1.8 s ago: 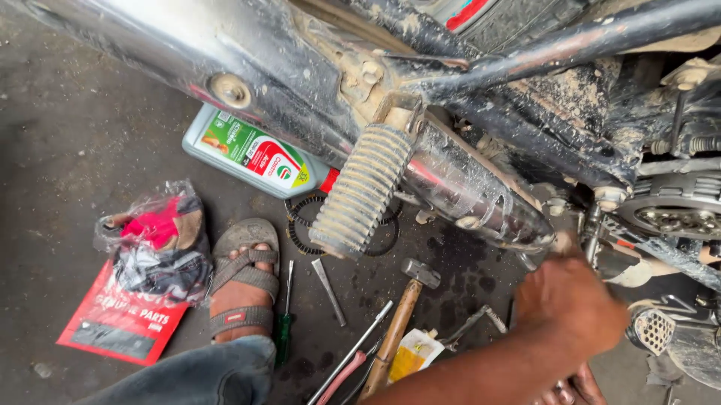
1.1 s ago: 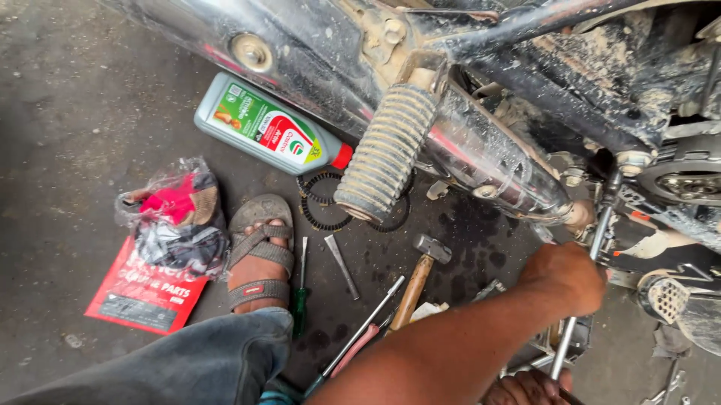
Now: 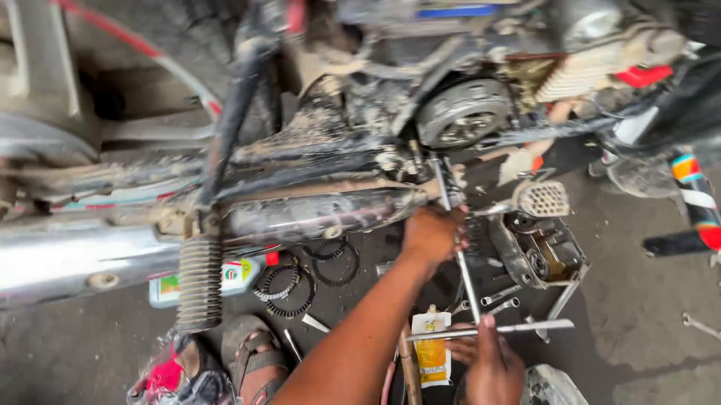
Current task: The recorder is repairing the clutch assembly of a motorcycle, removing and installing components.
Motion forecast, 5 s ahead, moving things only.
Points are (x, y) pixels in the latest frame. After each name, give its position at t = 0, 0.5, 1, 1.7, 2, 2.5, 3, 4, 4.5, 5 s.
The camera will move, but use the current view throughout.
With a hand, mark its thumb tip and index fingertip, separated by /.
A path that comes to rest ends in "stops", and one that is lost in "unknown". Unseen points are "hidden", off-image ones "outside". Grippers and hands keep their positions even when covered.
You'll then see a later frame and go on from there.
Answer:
T-handle socket wrench: (462, 256) (447, 247) (481, 260) (478, 250) (480, 253) (486, 249) (490, 252) (484, 249) (491, 246) (487, 242)
left hand: (468, 209)/(466, 229) (479, 250)/(477, 269) (495, 240)/(496, 260) (489, 234)/(491, 249) (491, 226)/(490, 246) (490, 225)/(491, 241) (488, 217)/(488, 238) (488, 212)/(490, 233) (489, 208)/(490, 232) (491, 205)/(491, 231)
right hand: (496, 330)/(474, 338) (461, 342)/(462, 332) (456, 367)/(473, 339) (484, 360)/(504, 320) (484, 366)/(502, 319) (495, 348)/(520, 313) (491, 355)/(521, 316) (489, 345)/(515, 323) (490, 352)/(521, 306) (516, 350)/(538, 330)

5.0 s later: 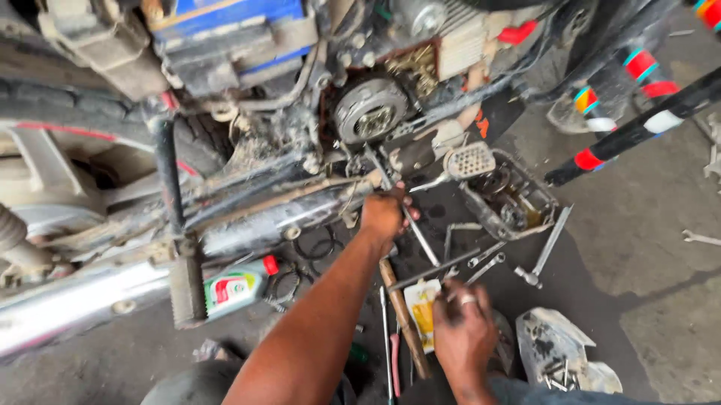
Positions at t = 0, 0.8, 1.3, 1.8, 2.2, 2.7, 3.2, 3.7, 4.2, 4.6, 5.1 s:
T-handle socket wrench: (406, 211) (405, 212) (406, 216) (411, 212) (401, 204) (402, 199) (405, 205) (439, 237) (461, 199) (460, 199) (455, 203)
left hand: (400, 180)/(407, 201) (412, 207)/(403, 214) (411, 212)/(408, 214) (411, 205)/(403, 218) (419, 243)/(415, 246) (448, 240)/(433, 233) (468, 241)/(445, 235) (442, 216)/(429, 229) (455, 191)/(446, 178) (455, 187)/(443, 174) (456, 189)/(456, 189)
right hand: (434, 293)/(448, 272) (417, 248)/(414, 243) (424, 260)/(426, 244) (431, 257)/(434, 233) (416, 260)/(426, 257) (413, 250)/(411, 250) (418, 260)/(419, 268) (460, 280)/(469, 285) (485, 245)/(488, 243) (479, 241)/(485, 239) (480, 220)/(479, 237)

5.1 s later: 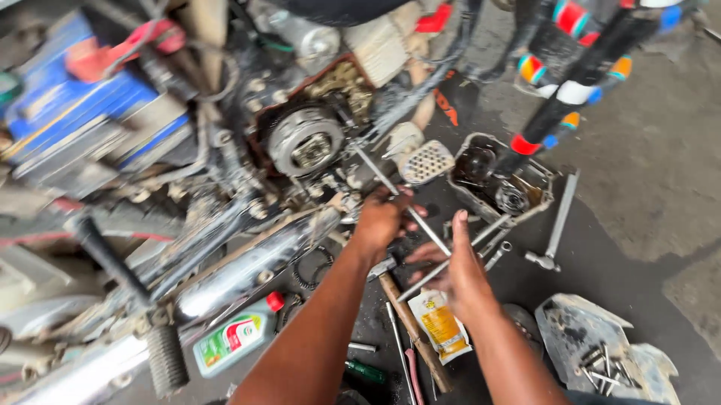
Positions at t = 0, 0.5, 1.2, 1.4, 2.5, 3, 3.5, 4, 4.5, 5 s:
T-handle socket wrench: (408, 208) (402, 200) (397, 205) (401, 203) (404, 198) (403, 198) (403, 199) (400, 204) (395, 200) (400, 203)
left hand: (405, 193)/(407, 192) (396, 184)/(401, 188) (386, 180)/(391, 185) (385, 178)/(391, 185) (384, 174)/(391, 181) (400, 187)/(389, 186) (396, 214)/(367, 177) (460, 310)/(460, 231) (465, 295)/(459, 235) (462, 302)/(455, 237)
right hand: (432, 223)/(443, 237) (434, 287)/(429, 264) (421, 292)/(430, 273) (426, 291)/(432, 261) (445, 271)/(431, 240) (408, 234)/(431, 233) (414, 229)/(434, 240) (424, 253)/(440, 230) (418, 255)/(431, 242) (425, 256)/(439, 242)

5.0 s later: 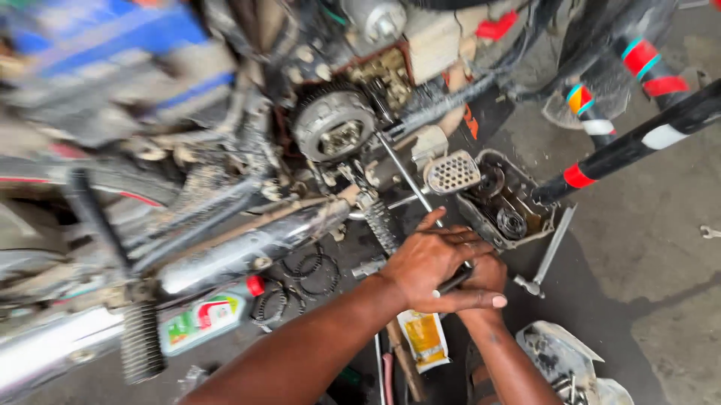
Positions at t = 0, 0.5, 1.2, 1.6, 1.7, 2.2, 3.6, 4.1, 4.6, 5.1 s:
T-handle socket wrench: (427, 205) (432, 290) (318, 335) (323, 326) (323, 326) (323, 326) (323, 326) (323, 326) (323, 326) hidden
grey cloth rag: hidden hidden hidden hidden hidden (345, 264) (519, 344) (328, 362) (240, 209) (251, 202)
left hand: (490, 313)/(485, 248) (363, 357)/(357, 265) (323, 281)/(314, 226) (338, 276)/(326, 226) (351, 270)/(342, 228) (388, 219)/(397, 206) outside/(553, 366) outside/(396, 350) (230, 181)/(235, 164) (251, 181)/(249, 163)
right hand: (439, 262)/(454, 250) (462, 370)/(478, 369) outside outside outside (425, 238)/(433, 223) (499, 345)/(507, 281) outside/(332, 319) (375, 69)/(380, 59) (367, 57)/(374, 51)

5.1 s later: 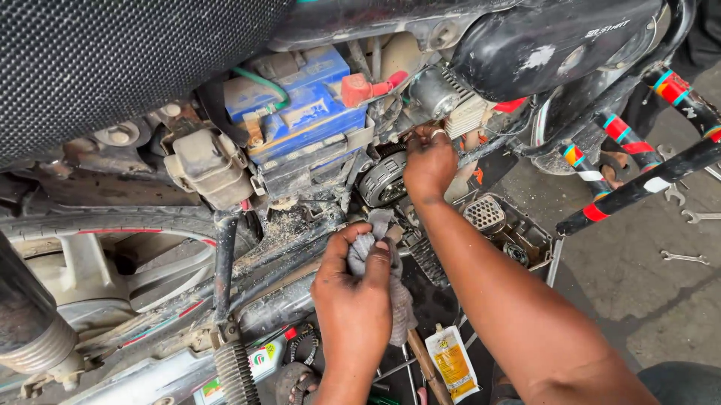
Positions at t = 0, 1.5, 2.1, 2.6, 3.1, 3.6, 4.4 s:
grey cloth rag: (380, 264) (376, 268) (374, 266) (374, 266) (371, 266) (370, 268) (473, 338)
left hand: (382, 247)/(371, 233) (381, 249)/(369, 235) (381, 247)/(368, 232) (380, 250)/(368, 235) (378, 250)/(365, 236) (379, 249)/(365, 235) (497, 323)/(493, 289)
right hand: (414, 136)/(418, 131) (411, 132)/(415, 133) (407, 128)/(415, 131) (449, 146)/(458, 154) (412, 132)/(416, 131) (409, 130)/(414, 132) (479, 365)/(463, 338)

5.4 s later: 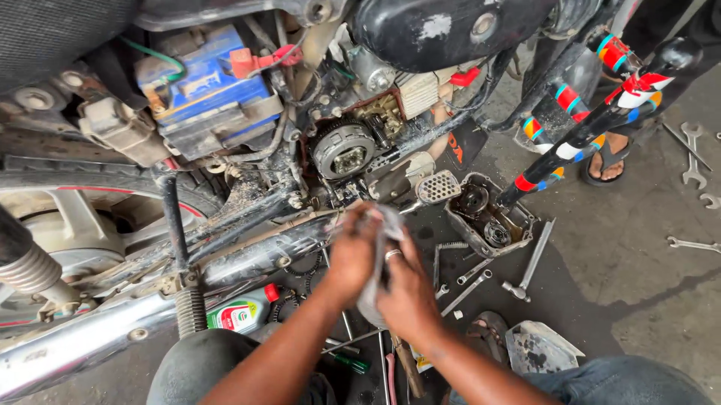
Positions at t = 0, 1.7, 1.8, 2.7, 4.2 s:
grey cloth rag: (377, 259) hidden hidden (309, 252) (337, 239)
round dark metal clutch part: (472, 199) (478, 192) (480, 189) (327, 216) (378, 224)
right hand: (377, 278)/(385, 241) (482, 193)/(484, 194) (485, 191)/(487, 191) (341, 273)/(320, 234) (395, 215)/(388, 212)

